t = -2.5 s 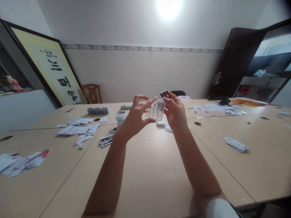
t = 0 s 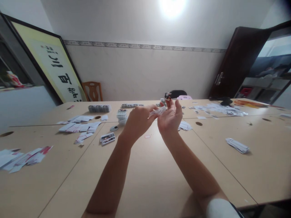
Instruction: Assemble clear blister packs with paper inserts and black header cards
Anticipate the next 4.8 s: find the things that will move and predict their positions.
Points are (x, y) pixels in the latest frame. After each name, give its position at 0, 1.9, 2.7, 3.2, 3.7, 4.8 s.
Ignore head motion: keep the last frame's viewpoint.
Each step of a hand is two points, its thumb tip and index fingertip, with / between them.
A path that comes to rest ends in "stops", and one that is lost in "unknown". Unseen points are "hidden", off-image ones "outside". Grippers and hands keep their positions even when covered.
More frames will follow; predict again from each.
clear plastic blister pack: (158, 112) (161, 121) (161, 119) (162, 120) (154, 113) (154, 122)
black printed header label: (168, 96) (160, 99) (160, 95) (160, 92) (172, 105) (161, 116)
right hand: (178, 100)/(170, 99) (166, 103)/(166, 102) (167, 101)/(165, 100) (165, 100)/(163, 95) (174, 98)/(175, 101) (158, 112)/(158, 118)

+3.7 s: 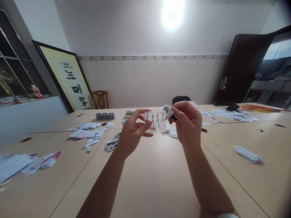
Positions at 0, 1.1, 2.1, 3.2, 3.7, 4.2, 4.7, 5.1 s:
clear plastic blister pack: (156, 121) (155, 129) stops
black printed header label: (170, 114) (160, 124) stops
left hand: (156, 121)/(152, 113) (152, 121)/(153, 118) stops
right hand: (172, 108)/(173, 111) (159, 120)/(158, 126) (160, 123)/(159, 128) (160, 123)/(159, 127) stops

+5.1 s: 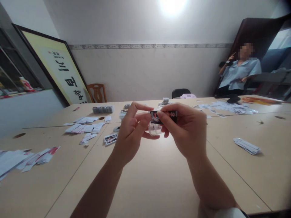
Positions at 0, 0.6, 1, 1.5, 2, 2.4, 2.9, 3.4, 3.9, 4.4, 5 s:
clear plastic blister pack: (156, 125) (156, 124) (154, 124) (152, 122) (149, 120) (148, 119) (147, 117) (147, 116) (149, 117) stops
black printed header label: (163, 117) (163, 115) (161, 116) (158, 114) (153, 113) (152, 112) stops
left hand: (155, 113)/(151, 112) (160, 120)/(153, 112) (155, 113)/(150, 111) (153, 111)/(149, 111) (151, 109)/(146, 110) (149, 109)/(145, 109) (147, 107)/(143, 108) (146, 105)/(140, 107) (147, 106)/(141, 107) (147, 108)/(141, 108) (147, 109)/(142, 109)
right hand: (160, 115)/(160, 118) (160, 114)/(161, 117) (158, 113)/(159, 117) (155, 111)/(157, 115) (152, 110)/(154, 114) (150, 109)/(152, 113) (149, 109)/(150, 109) (154, 105)/(157, 111) (156, 104)/(160, 111) stops

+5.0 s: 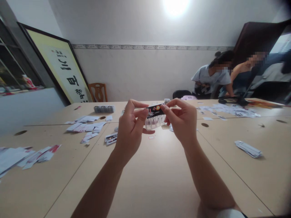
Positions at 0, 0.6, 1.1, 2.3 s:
clear plastic blister pack: (155, 119) (155, 118) (154, 118) (152, 113)
black printed header label: (156, 110) (155, 110) (155, 110) (151, 106)
left hand: (152, 109)/(146, 110) (152, 108)/(146, 109) (150, 106)/(143, 108) (149, 114)/(142, 104)
right hand: (161, 105)/(166, 113) (160, 105)/(166, 114) (161, 105)/(165, 107) (160, 110)/(161, 103)

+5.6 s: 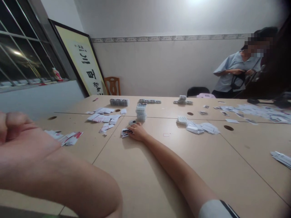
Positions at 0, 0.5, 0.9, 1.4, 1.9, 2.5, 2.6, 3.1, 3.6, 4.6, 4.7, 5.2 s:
black printed header label: (127, 131) (127, 131) (131, 112) (157, 118) (162, 112) (161, 109) (163, 111) (163, 111) (160, 106) (157, 109) stops
white label backing paper: hidden hidden (131, 112) (156, 121) (161, 115) (160, 112) (161, 114) (165, 117) (166, 114) (168, 112) stops
right hand: (128, 133)/(128, 131) (129, 133)/(129, 135) (133, 111)/(132, 112) (158, 113)/(154, 115) (165, 117)/(155, 107) (167, 116)/(167, 118) (167, 116)/(168, 118) (169, 119)/(169, 121) (172, 115)/(173, 118) (177, 114)/(178, 118) (176, 113)/(179, 118) (179, 114)/(182, 118)

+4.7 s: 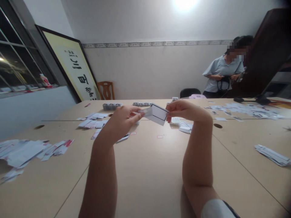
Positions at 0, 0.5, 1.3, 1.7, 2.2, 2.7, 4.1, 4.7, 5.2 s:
black printed header label: (146, 112) (145, 112) (144, 113) (143, 111) (151, 106) (155, 108) (140, 98) stops
white label backing paper: (158, 114) (159, 115) (161, 115) (162, 112) (172, 109) (199, 125) (197, 125) (198, 125) (186, 128)
left hand: (146, 113)/(144, 118) (144, 113)/(142, 120) (141, 115)/(138, 121) (141, 112)/(139, 120) (147, 108)/(148, 110) (159, 109)/(158, 103) (144, 101)/(142, 93) stops
right hand: (165, 116)/(168, 119) (167, 116)/(170, 120) (170, 115)/(174, 118) (171, 111)/(173, 115) (182, 110)/(185, 114) (199, 123)/(201, 126) (197, 125)/(199, 123) (198, 127)/(200, 125) (185, 128)/(186, 127)

